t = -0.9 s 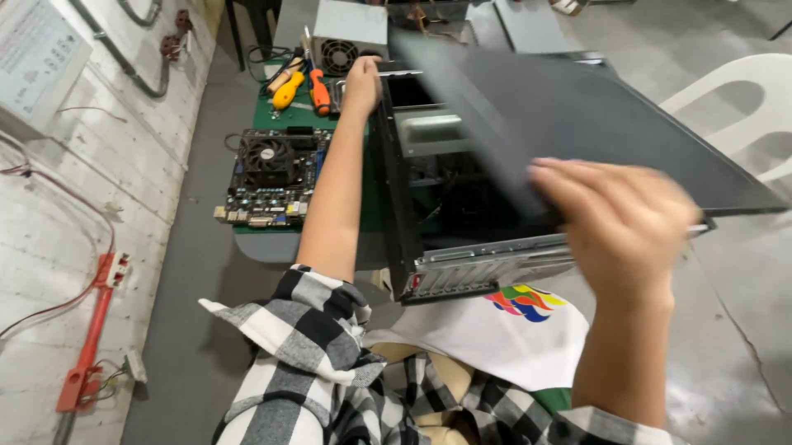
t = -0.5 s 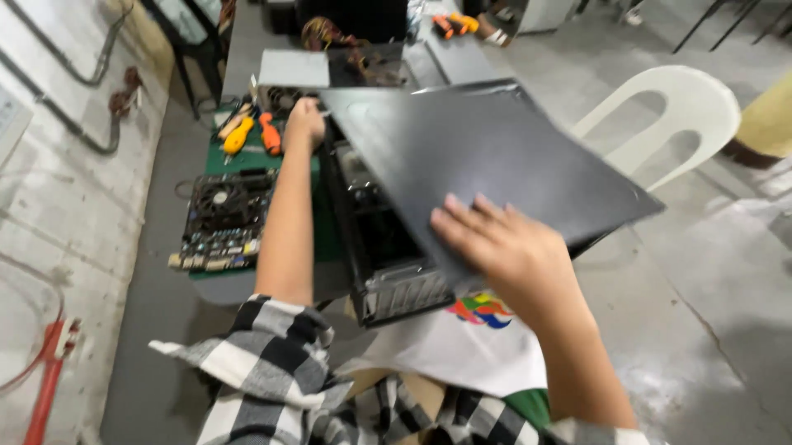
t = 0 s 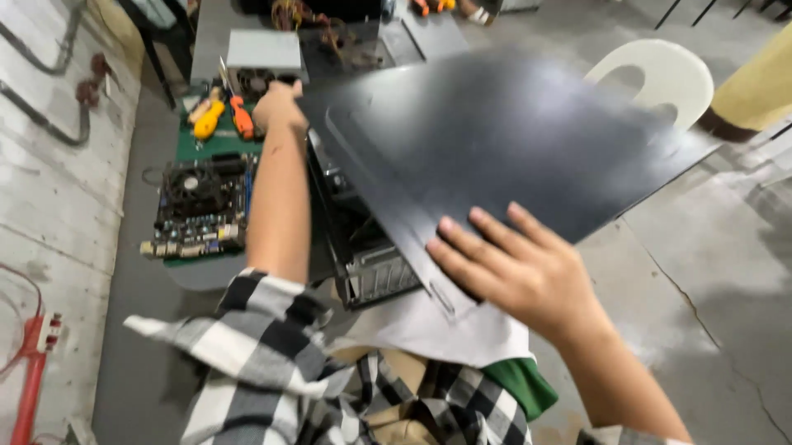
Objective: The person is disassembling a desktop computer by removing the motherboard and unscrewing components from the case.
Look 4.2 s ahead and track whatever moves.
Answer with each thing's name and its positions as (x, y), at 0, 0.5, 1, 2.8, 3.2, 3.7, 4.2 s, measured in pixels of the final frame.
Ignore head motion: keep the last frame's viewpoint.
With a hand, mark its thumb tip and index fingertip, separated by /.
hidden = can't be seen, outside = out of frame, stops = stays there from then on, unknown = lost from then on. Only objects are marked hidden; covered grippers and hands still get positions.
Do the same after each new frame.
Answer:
black computer side panel: (501, 155) outside outside (418, 44) (408, 50) (418, 40) (418, 40)
open black computer case: (365, 229) (446, 187) (455, 191) (440, 154) (445, 177) (433, 191) (450, 216)
left hand: (296, 83)/(276, 95) (335, 96)/(308, 84) (353, 100)/(324, 90) (357, 108)/(335, 92) (356, 111)/(338, 97) (338, 104)/(334, 95) (294, 302)/(301, 283)
right hand: (457, 249)/(430, 249) outside outside (498, 63)/(500, 66) (479, 83)/(484, 84) (513, 53)/(522, 46) (619, 333)/(619, 296)

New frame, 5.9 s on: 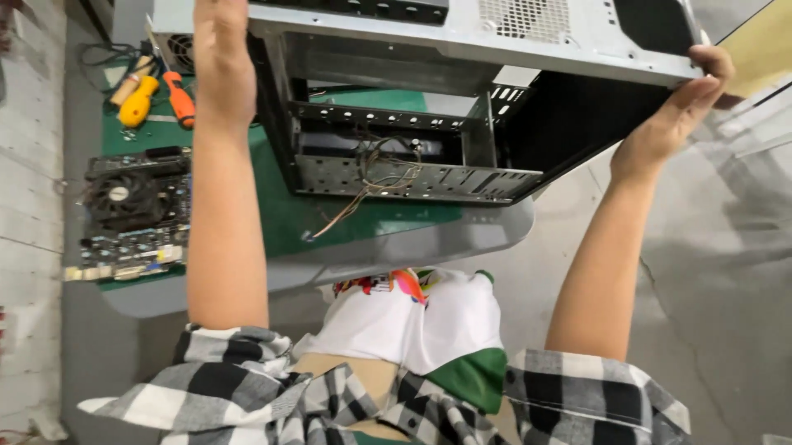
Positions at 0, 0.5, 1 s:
open black computer case: (464, 93) (466, 88) (462, 60)
right hand: (716, 84)/(690, 56) (705, 94)/(699, 59) (629, 117)/(646, 107)

